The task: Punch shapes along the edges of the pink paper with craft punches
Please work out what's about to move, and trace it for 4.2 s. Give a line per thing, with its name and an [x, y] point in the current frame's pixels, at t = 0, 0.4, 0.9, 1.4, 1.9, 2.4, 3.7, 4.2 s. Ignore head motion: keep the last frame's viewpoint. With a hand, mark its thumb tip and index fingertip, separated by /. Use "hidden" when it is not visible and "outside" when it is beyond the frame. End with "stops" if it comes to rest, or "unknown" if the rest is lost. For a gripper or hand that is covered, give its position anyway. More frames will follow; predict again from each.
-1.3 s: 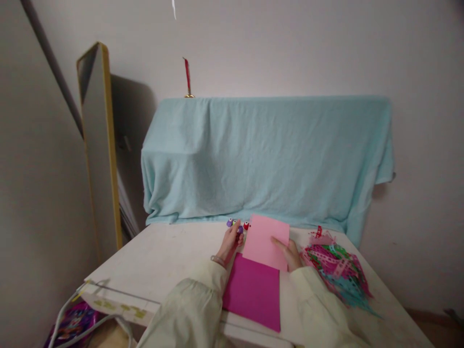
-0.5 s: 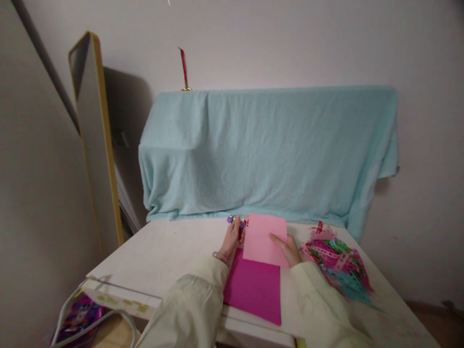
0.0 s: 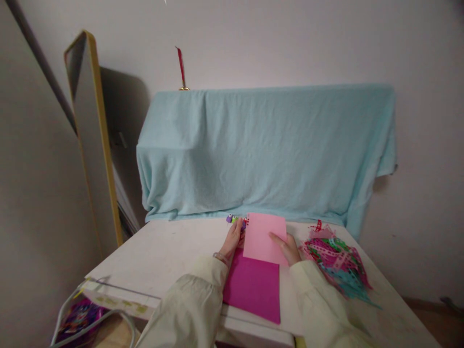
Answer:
left hand: [243, 219]/[244, 230] [242, 221]/[243, 229] [246, 222]/[245, 229] [249, 225]/[246, 229] [253, 231]/[251, 224] stops

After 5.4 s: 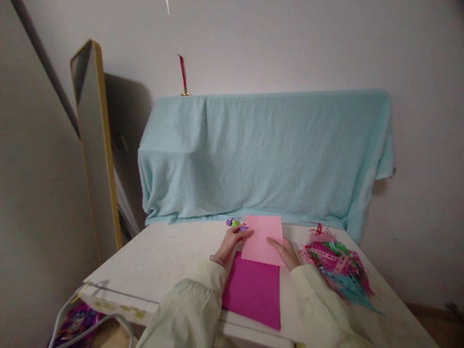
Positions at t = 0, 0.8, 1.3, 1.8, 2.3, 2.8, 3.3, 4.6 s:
left hand: [250, 231]/[250, 229] [247, 227]/[248, 226] [242, 224]/[246, 225] [243, 224]/[248, 225] [245, 225]/[248, 225] [248, 227]/[249, 225] [254, 235]/[255, 229] [254, 236]/[251, 231]

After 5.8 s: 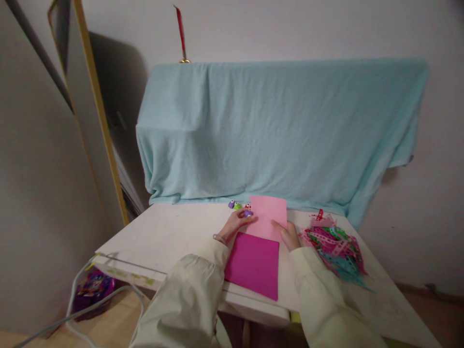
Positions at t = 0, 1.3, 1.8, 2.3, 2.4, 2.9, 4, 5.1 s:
purple craft punch: [247, 214] [248, 213] [249, 211] [243, 206] [241, 206] [237, 210] [246, 209] [246, 212]
left hand: [255, 218]/[253, 213] [255, 218]/[254, 212] [254, 216]/[253, 209] [240, 203]/[247, 205] [238, 202]/[247, 206] [237, 204]/[240, 205] [246, 208]/[248, 208] [251, 214]/[251, 207]

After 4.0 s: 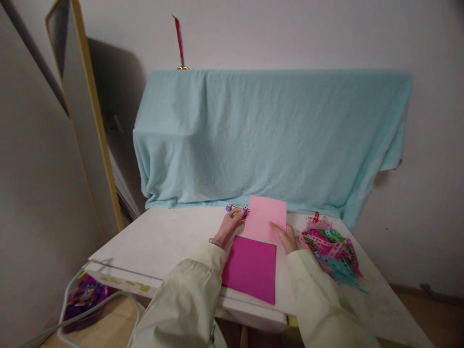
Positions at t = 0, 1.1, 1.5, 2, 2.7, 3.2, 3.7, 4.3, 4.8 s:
left hand: [243, 212]/[245, 212] [248, 218]/[248, 211] [248, 220]/[248, 211] [246, 218]/[248, 213] [248, 220]/[248, 213] [249, 223]/[249, 215] [246, 221]/[247, 215] [248, 224]/[248, 217] [249, 224]/[249, 218]

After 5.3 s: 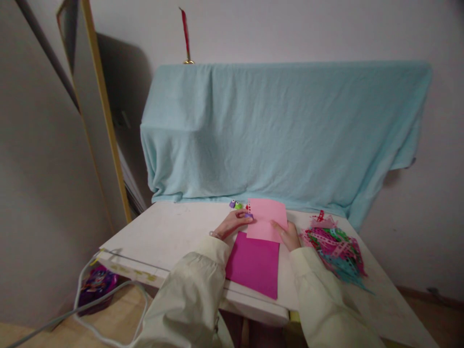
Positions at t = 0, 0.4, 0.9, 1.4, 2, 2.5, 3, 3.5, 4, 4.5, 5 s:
light pink paper sheet: [267, 219] [267, 221] [266, 221] [269, 220] [270, 220] [276, 221] [280, 222] [281, 222] [281, 222] [290, 218] [289, 219]
purple craft punch: [248, 217] [249, 216] [248, 217] [250, 216] [249, 215] [246, 213] [234, 209] [241, 218] [241, 217] [239, 215] [237, 212]
green craft punch: hidden hidden hidden hidden hidden [253, 219] [253, 219] [253, 219] [253, 219] [265, 209] [265, 205]
left hand: [253, 220]/[253, 214] [254, 219]/[252, 212] [255, 219]/[252, 214] [256, 219]/[254, 214] [255, 217]/[255, 213] [251, 211]/[253, 213] [243, 208]/[240, 205] [246, 220]/[249, 214] [247, 217]/[249, 212] [258, 215]/[259, 209] [269, 212]/[271, 211]
right hand: [273, 223]/[273, 218] [272, 223]/[273, 218] [273, 223]/[272, 218] [275, 221]/[274, 217] [276, 222]/[276, 218] [283, 220]/[281, 218] [286, 220]/[285, 218] [287, 220]/[285, 219] [287, 220]/[286, 219] [294, 219]/[296, 213] [294, 220]/[293, 216]

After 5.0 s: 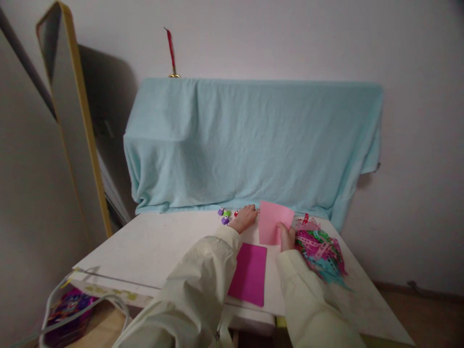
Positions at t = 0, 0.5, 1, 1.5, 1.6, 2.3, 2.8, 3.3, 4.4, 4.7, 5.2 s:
green craft punch: [251, 211] [251, 206] [241, 216] [239, 220] [239, 217] [245, 218] [247, 220] [246, 219] [247, 220] [249, 221] [250, 224]
left hand: [257, 217]/[259, 216] [253, 208]/[252, 199] [243, 213]/[246, 214] [241, 213]/[245, 210] [239, 211]/[245, 209] [250, 221]/[250, 217] [250, 222]/[251, 218] [250, 221]/[251, 217] [250, 222]/[252, 218] [252, 224]/[253, 219] [256, 230]/[255, 224]

